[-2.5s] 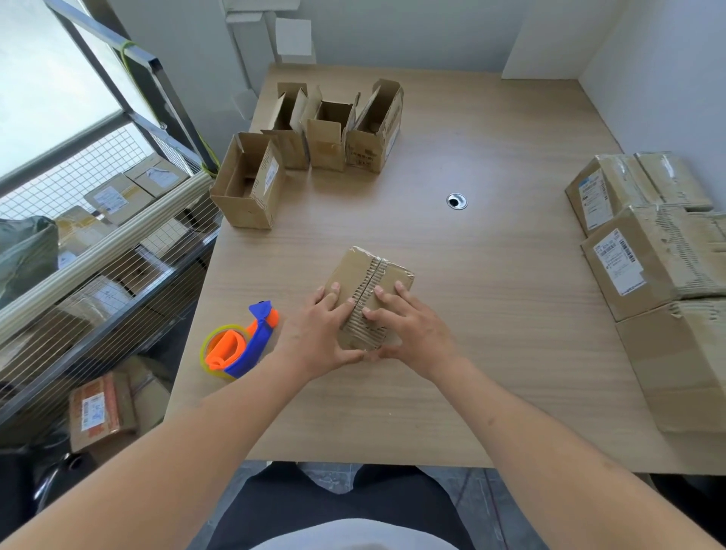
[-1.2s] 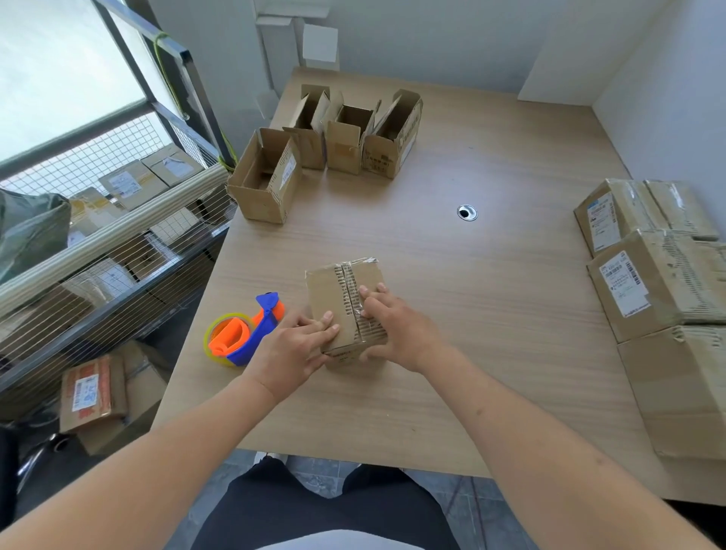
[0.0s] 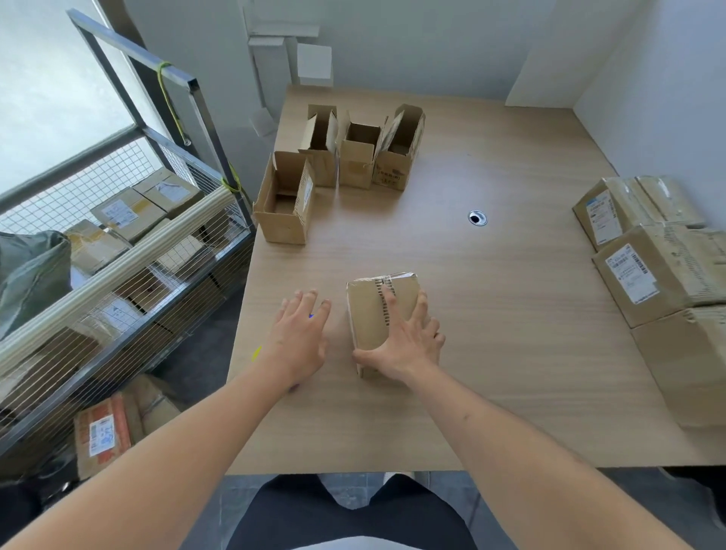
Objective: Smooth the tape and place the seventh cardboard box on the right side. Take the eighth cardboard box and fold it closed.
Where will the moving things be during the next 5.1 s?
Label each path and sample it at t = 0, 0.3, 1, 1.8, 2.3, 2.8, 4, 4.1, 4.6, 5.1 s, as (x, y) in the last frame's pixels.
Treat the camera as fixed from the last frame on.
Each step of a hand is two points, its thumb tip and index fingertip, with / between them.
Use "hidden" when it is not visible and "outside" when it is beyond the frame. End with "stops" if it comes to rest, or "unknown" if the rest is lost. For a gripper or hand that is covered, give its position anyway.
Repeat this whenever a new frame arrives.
taped brown cardboard box: (383, 318) (404, 301) (615, 258) (623, 240) (584, 208) (568, 214) (576, 213) stops
left hand: (323, 334)/(323, 301) (339, 288)/(342, 250) (571, 233)/(569, 181) (606, 212)/(594, 177) (582, 187)/(567, 165) (563, 204)/(548, 187) (547, 219)/(517, 188) (532, 233)/(500, 200) (344, 244)/(322, 217) (237, 217)/(232, 197)
right hand: (353, 356)/(387, 289) (368, 332)/(406, 266) (625, 282)/(699, 207) (654, 245)/(688, 193) (602, 207)/(624, 171) (580, 208)/(599, 181) (592, 206)/(568, 184) (582, 215)/(556, 192) (370, 231)/(366, 206) (275, 223)/(284, 211)

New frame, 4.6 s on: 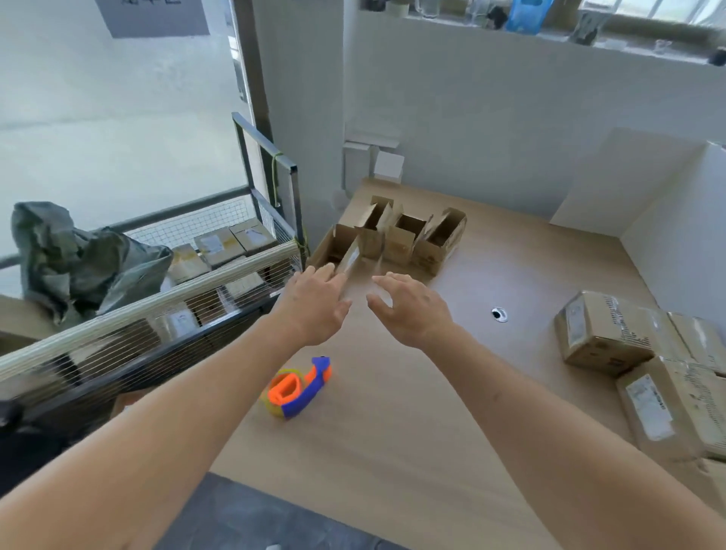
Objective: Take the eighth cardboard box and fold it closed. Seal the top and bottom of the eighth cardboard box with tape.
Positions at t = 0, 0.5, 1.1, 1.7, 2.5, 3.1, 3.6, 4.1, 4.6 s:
small narrow cardboard box with white label: (337, 252) (337, 252) (336, 260) (346, 292) (405, 385) (389, 394) (380, 394) (367, 398) (364, 396)
blue and orange tape dispenser: (297, 389) (297, 389) (297, 389) (297, 389) (297, 389) (297, 389) (293, 382) (308, 365) (333, 387)
left hand: (349, 297)/(342, 276) (287, 263)/(289, 249) (307, 266)/(309, 254) (301, 288)/(310, 277) (363, 373)/(373, 353) (358, 396)/(358, 384) (318, 396)/(307, 367) (304, 387)/(311, 339) (307, 395)/(350, 372)
right hand: (369, 293)/(375, 275) (312, 274)/(322, 268) (320, 269)/(329, 280) (349, 301)/(348, 312) (450, 403)/(435, 376) (400, 394)/(411, 371) (404, 410)/(400, 392) (390, 408)/(383, 390) (381, 406)/(383, 388)

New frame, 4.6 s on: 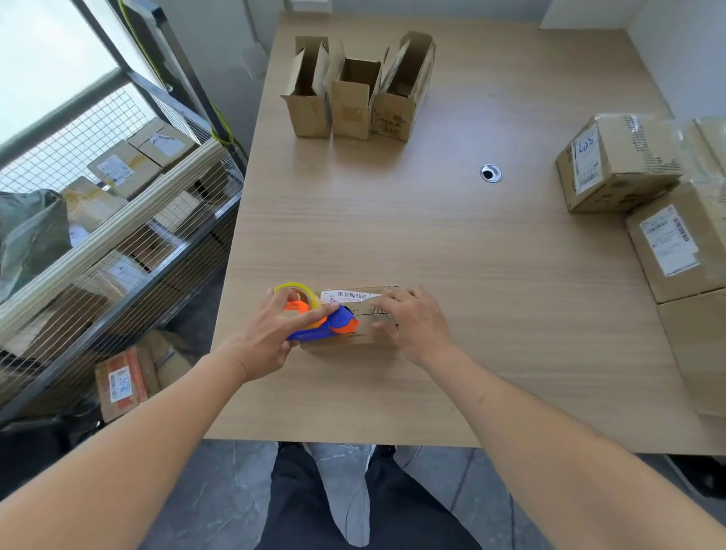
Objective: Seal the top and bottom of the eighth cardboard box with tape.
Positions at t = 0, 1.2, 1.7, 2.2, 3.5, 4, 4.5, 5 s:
small narrow cardboard box with white label: (356, 316) (352, 318) (353, 316) (363, 313) (363, 313) (363, 313) (369, 308) (352, 311)
blue and orange tape dispenser: (318, 316) (317, 315) (317, 314) (318, 313) (330, 317) (334, 315) (334, 315) (342, 318)
left hand: (288, 339)/(331, 301) (291, 339)/(336, 300) (289, 339)/(335, 300) (299, 341)/(336, 300) (316, 323)/(350, 292) (323, 326)/(355, 292) (321, 330)/(355, 295) (336, 316)/(358, 286)
right hand: (378, 325)/(375, 304) (356, 307)/(347, 307) (355, 309)/(350, 303) (356, 308)/(354, 307) (416, 306)/(415, 310) (415, 306)/(415, 307) (404, 310)/(407, 295) (390, 295)/(385, 274)

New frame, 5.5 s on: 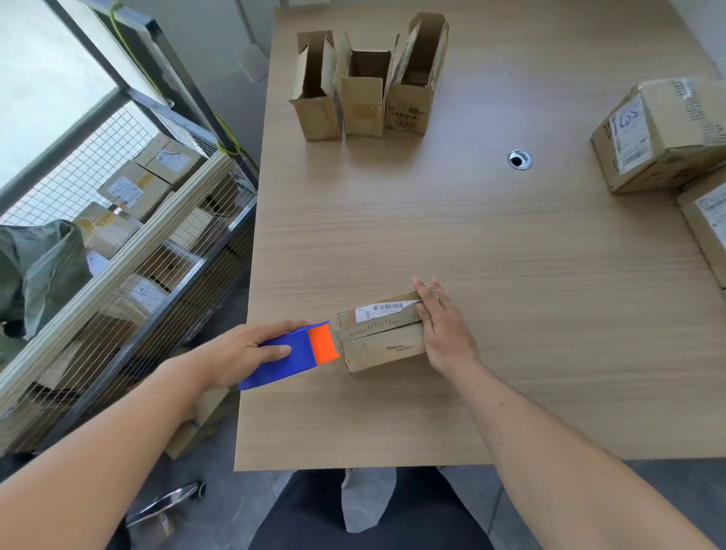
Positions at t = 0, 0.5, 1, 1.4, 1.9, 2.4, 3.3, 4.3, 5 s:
small narrow cardboard box with white label: (382, 331) (401, 324) (398, 326) (400, 326) (405, 309) (384, 295) stops
blue and orange tape dispenser: (290, 354) (310, 355) (288, 357) (304, 360) (291, 324) (300, 343) (332, 354) (319, 371) (332, 360)
left hand: (286, 350)/(309, 324) (307, 346)/(329, 319) (283, 347)/(308, 323) (309, 337)/(334, 325) (290, 316)/(303, 281) (291, 355)/(308, 299) (318, 375)/(347, 315) (315, 361)/(341, 331) (326, 348)/(354, 322)
right hand: (421, 303)/(414, 279) (364, 332)/(387, 296) (363, 332)/(387, 292) (362, 332)/(387, 292) (358, 353)/(374, 298) (359, 302)/(347, 295) (382, 332)/(372, 321) (426, 335)/(425, 329) (399, 351)/(407, 337)

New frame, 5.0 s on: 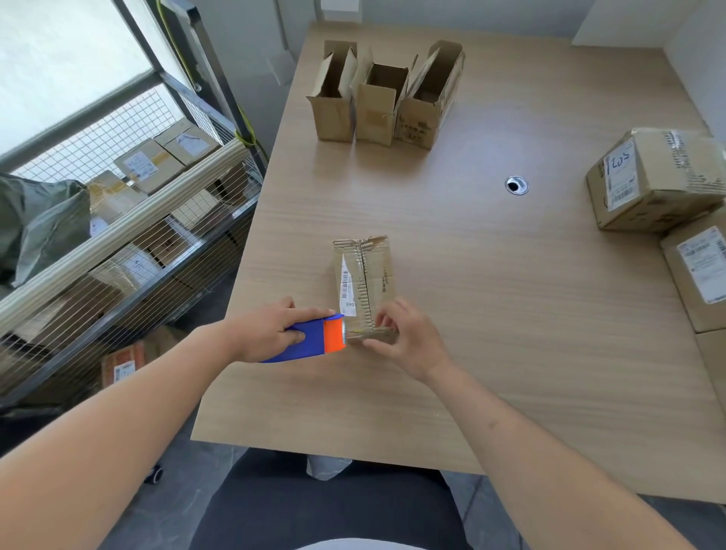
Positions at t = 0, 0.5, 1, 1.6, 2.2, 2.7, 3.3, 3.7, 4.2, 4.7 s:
small narrow cardboard box with white label: (365, 288) (357, 282) (356, 285) (357, 283) (365, 283) (366, 279) (349, 250) (352, 262) (340, 280) (340, 280)
blue and orange tape dispenser: (305, 339) (306, 346) (290, 351) (290, 335) (259, 292) (251, 286) (247, 299) (254, 315) (260, 337) (281, 358)
left hand: (301, 326)/(332, 305) (303, 338)/(328, 311) (286, 339)/(309, 311) (290, 316)/(303, 298) (254, 284)/(263, 251) (245, 280)/(259, 248) (239, 303)/(261, 267) (241, 326)/(269, 282) (245, 348)/(276, 303) (266, 367)/(298, 323)
right hand: (372, 342)/(381, 328) (353, 334)/(354, 298) (351, 331)/(354, 292) (340, 329)/(349, 294) (351, 316)/(349, 274) (317, 302)/(346, 292) (348, 306)/(325, 293) (348, 317)/(321, 285) (305, 306)/(297, 306) (320, 335)/(318, 332)

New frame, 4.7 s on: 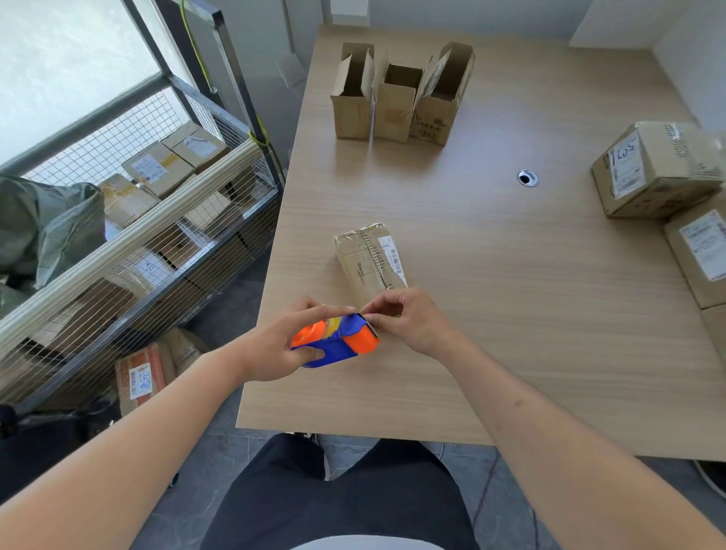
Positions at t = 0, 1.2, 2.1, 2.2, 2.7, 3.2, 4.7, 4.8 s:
blue and orange tape dispenser: (335, 339) (354, 324) (334, 330) (335, 329) (337, 328) (336, 328) (327, 336) (323, 338)
left hand: (319, 350)/(351, 306) (334, 335)/(366, 296) (325, 323)/(349, 295) (325, 321)/(350, 294) (326, 322)/(352, 294) (328, 322)/(352, 293) (326, 318)/(334, 319) (322, 319)/(324, 326)
right hand: (367, 318)/(364, 315) (404, 312)/(404, 311) (420, 292)/(417, 286) (419, 294)/(415, 279) (391, 310)/(405, 292) (398, 316)/(406, 295) (369, 312)/(366, 276) (369, 311)/(364, 275)

